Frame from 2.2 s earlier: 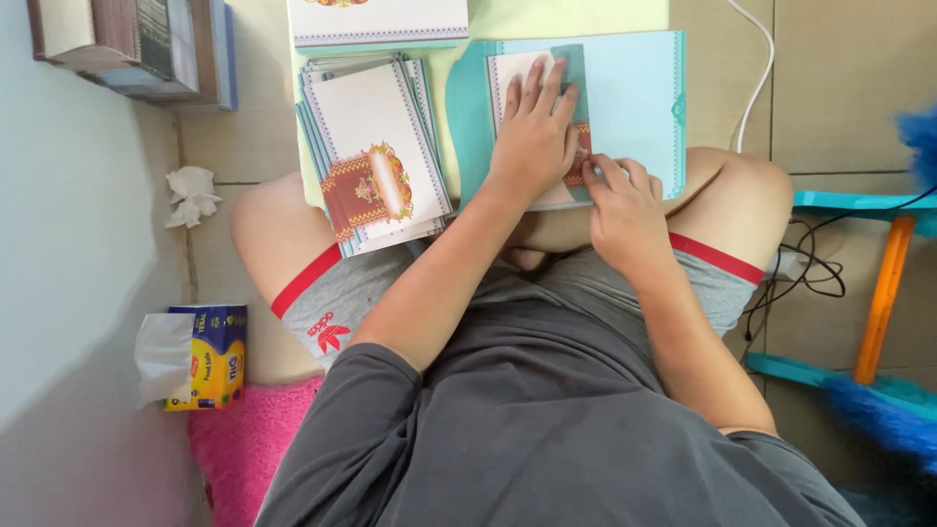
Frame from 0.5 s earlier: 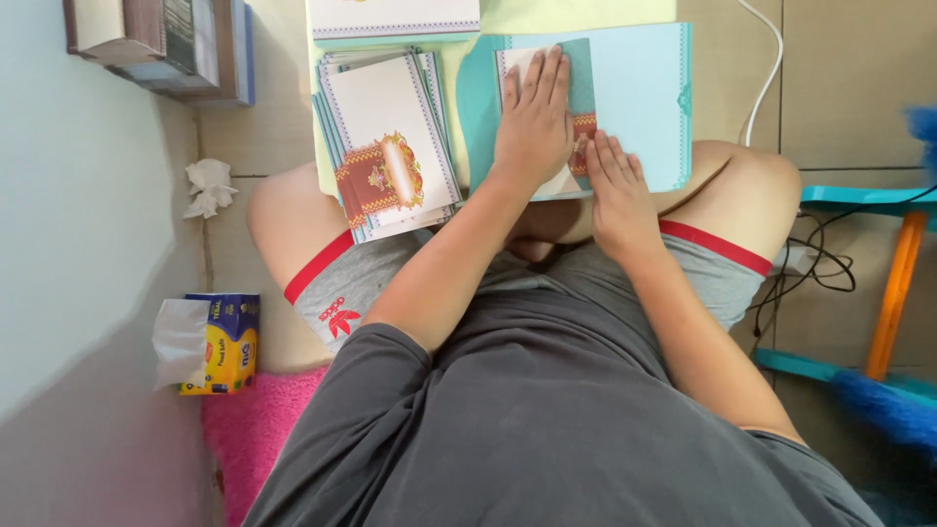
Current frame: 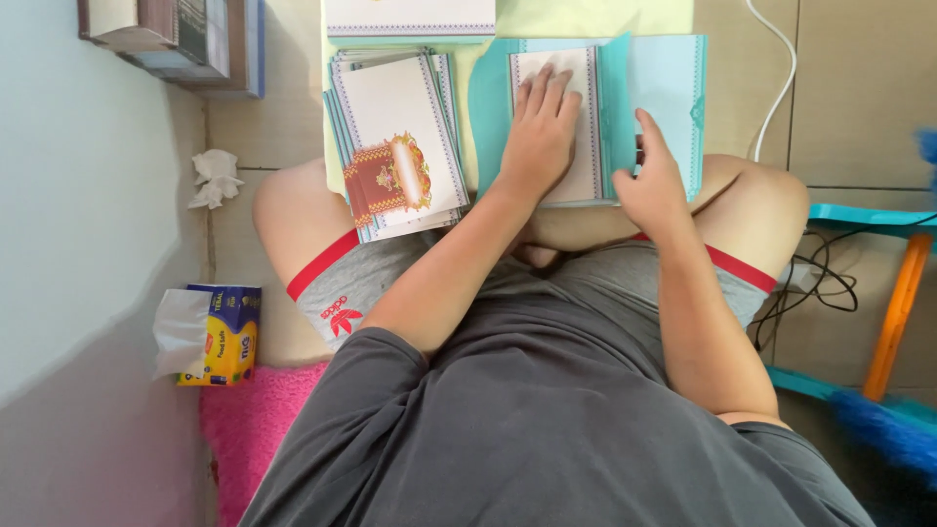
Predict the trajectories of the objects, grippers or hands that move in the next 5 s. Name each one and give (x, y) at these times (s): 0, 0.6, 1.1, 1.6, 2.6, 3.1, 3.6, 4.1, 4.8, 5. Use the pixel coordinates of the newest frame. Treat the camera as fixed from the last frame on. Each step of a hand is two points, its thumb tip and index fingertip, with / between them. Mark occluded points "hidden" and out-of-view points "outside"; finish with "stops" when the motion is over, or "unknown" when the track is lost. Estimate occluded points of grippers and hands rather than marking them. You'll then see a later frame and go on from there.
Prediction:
teal and white invitation card with red ornament: (568, 122) (569, 120) (561, 122) (561, 127) (562, 124) (563, 121) (568, 115) (398, 144) stops
teal and white invitation card with red ornament: (659, 105) (659, 105) (659, 105) (659, 105) (659, 105) (659, 105) (659, 105) (659, 105) (616, 116) (613, 112)
left hand: (563, 119)/(573, 95) (583, 134)/(606, 114) (581, 127)/(595, 107) (582, 119)/(579, 62) (575, 109)/(569, 59) (564, 104)/(557, 53) (587, 107)/(572, 66) (377, 142)/(315, 88) (591, 145)/(610, 115) (595, 144)/(614, 114)
right hand: (622, 170)/(641, 111) (632, 151)/(610, 120) (602, 176)/(592, 155) (614, 190)/(602, 152) (605, 86)/(591, 41) (611, 211)/(606, 179) (599, 169)/(602, 145) (649, 157)/(660, 130) (688, 155)/(717, 118) (704, 145)/(717, 117)

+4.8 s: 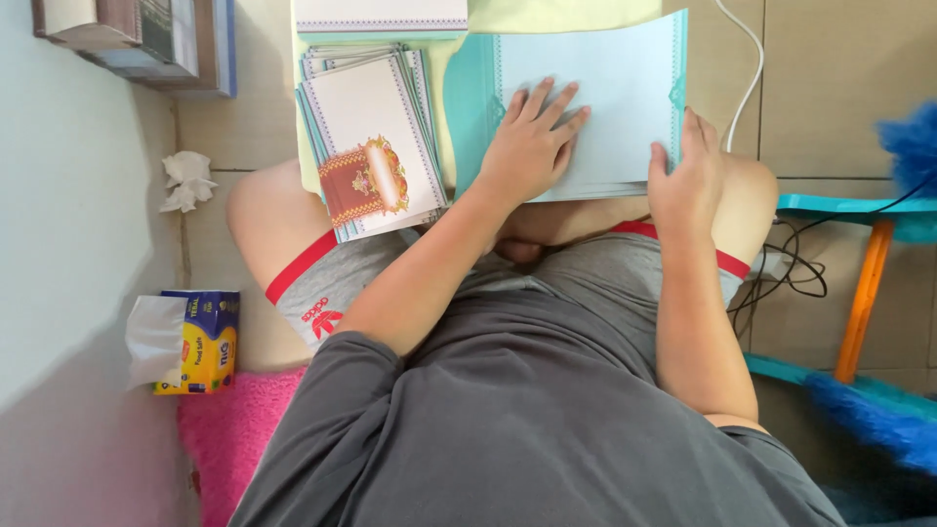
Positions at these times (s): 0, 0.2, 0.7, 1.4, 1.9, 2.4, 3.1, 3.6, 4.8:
teal and white invitation card with red ornament: (589, 111) (585, 108) (582, 114) (542, 117) (543, 114) (539, 115) (547, 113) (539, 110) (547, 118)
left hand: (566, 141)/(584, 111) (570, 140)/(588, 110) (574, 150)/(592, 116) (571, 104)/(577, 56) (564, 104)/(559, 54) (562, 100)/(551, 51) (561, 99)/(548, 49) (555, 101)/(546, 48) (555, 121)/(568, 72)
right hand: (660, 149)/(686, 113) (675, 140)/(686, 112) (676, 139)/(687, 115) (594, 160)/(581, 143) (588, 99)/(575, 62) (571, 90)/(572, 41) (572, 79)/(572, 32) (575, 205)/(588, 167) (589, 154)/(596, 120)

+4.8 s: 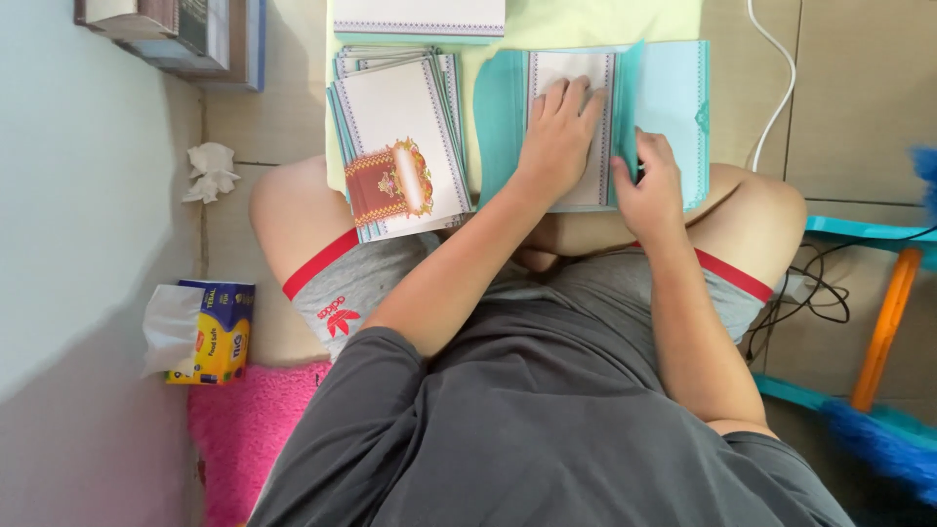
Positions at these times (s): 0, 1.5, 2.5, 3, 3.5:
left hand: (581, 127)/(598, 79) (592, 125)/(596, 72) (580, 143)/(616, 119) (585, 133)/(609, 104) (596, 125)/(598, 72)
right hand: (614, 163)/(623, 129) (623, 167)/(614, 121) (632, 171)/(651, 115) (608, 184)/(611, 152) (611, 193)/(616, 151)

